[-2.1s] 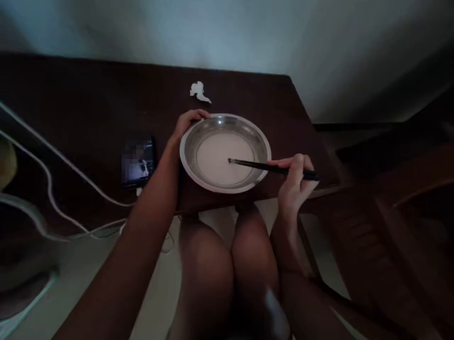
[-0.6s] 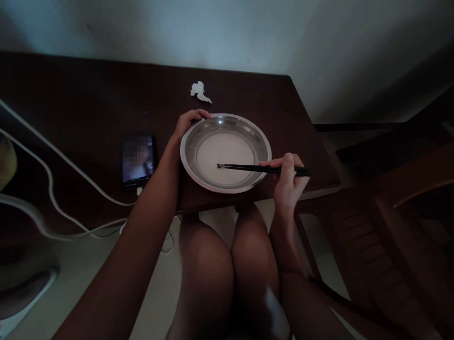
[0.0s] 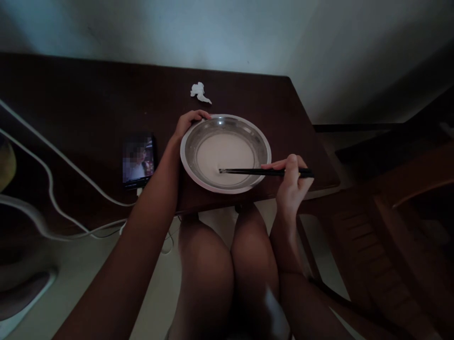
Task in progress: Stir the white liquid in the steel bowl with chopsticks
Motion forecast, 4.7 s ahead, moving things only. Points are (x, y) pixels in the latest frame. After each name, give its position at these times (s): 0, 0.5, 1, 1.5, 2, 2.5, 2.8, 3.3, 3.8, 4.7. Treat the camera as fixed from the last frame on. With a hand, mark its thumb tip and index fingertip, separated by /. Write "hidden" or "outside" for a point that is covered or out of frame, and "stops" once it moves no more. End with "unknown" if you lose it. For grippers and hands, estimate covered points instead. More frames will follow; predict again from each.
pair of black chopsticks: (267, 172) (273, 168) (265, 161) (252, 160) (253, 167) (270, 169) (250, 161) (256, 170) (271, 170) (251, 165)
right hand: (294, 155)/(275, 170) (297, 156)/(278, 169) (282, 155)/(269, 164) (267, 154)/(258, 164) (276, 154)/(263, 168) (297, 156)/(278, 171) (267, 154)/(257, 164) (280, 154)/(266, 169) (299, 156)/(281, 172) (274, 154)/(262, 167)

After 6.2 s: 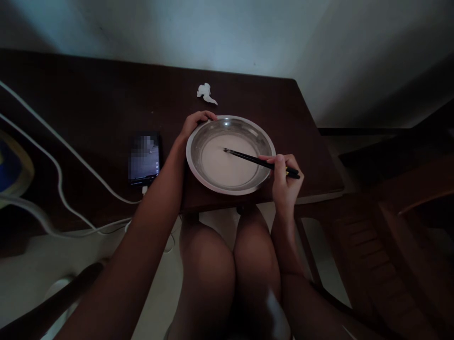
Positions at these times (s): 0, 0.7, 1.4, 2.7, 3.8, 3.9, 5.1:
pair of black chopsticks: (262, 162) (268, 163) (276, 169) (262, 172) (279, 172) (273, 172) (266, 172)
right hand: (280, 156)/(269, 166) (288, 156)/(274, 166) (304, 157)/(286, 172) (290, 155)/(274, 170) (309, 158)/(289, 172) (300, 157)/(283, 171) (293, 156)/(276, 171)

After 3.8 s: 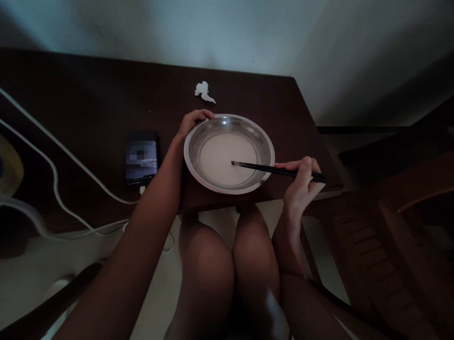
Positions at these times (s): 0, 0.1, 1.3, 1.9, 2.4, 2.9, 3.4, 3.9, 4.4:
pair of black chopsticks: (279, 171) (273, 171) (265, 171) (266, 170) (275, 173) (281, 170) (273, 163) (262, 159) (257, 151)
right hand: (309, 157)/(289, 171) (301, 156)/(282, 171) (293, 155)/(276, 170) (293, 155)/(277, 170) (305, 156)/(285, 172) (311, 157)/(290, 171) (295, 154)/(280, 166) (281, 151)/(270, 163) (273, 138)/(267, 152)

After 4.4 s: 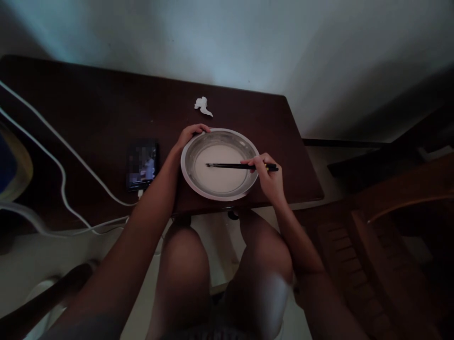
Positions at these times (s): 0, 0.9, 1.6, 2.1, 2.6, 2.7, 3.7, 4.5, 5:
pair of black chopsticks: (242, 166) (252, 172) (247, 175) (254, 175) (263, 171) (254, 173) (262, 174) (253, 167) (251, 168)
right hand: (255, 157)/(251, 168) (267, 158)/(260, 172) (262, 168)/(254, 177) (271, 166)/(261, 178) (280, 163)/(268, 175) (270, 166)/(260, 176) (277, 165)/(266, 177) (264, 168)/(255, 173) (262, 169)/(254, 174)

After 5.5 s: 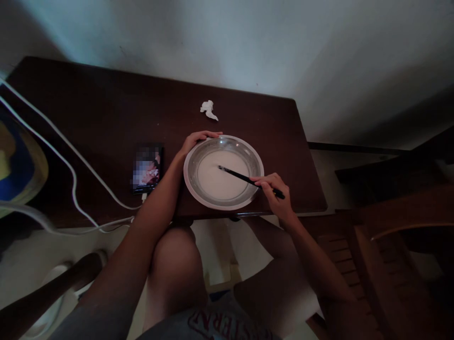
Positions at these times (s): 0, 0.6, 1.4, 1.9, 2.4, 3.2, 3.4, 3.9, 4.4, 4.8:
pair of black chopsticks: (251, 181) (257, 181) (255, 189) (263, 189) (266, 186) (244, 186) (261, 180) (258, 181) (254, 181) (250, 189)
right hand: (261, 183)/(254, 187) (269, 181)/(260, 187) (270, 181)/(261, 192) (279, 179)/(268, 192) (284, 178)/(271, 191) (258, 187)/(250, 192) (273, 178)/(264, 185) (270, 179)/(261, 185) (264, 183)/(256, 186) (264, 185)/(256, 193)

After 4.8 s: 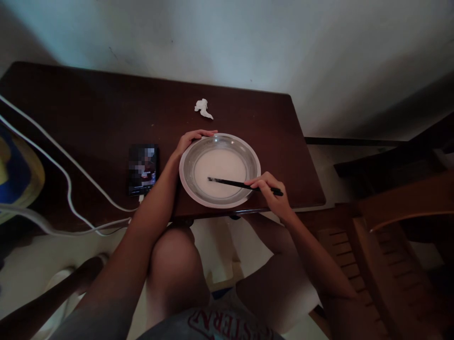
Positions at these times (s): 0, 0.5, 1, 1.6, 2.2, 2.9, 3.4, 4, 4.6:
pair of black chopsticks: (245, 186) (253, 187) (262, 185) (259, 187) (256, 187) (241, 184) (244, 187) stops
right hand: (259, 181)/(251, 190) (267, 178)/(258, 190) (277, 173)/(268, 188) (275, 173)/(266, 189) (271, 176)/(263, 190) (254, 182)/(247, 188) (258, 181)/(251, 191) stops

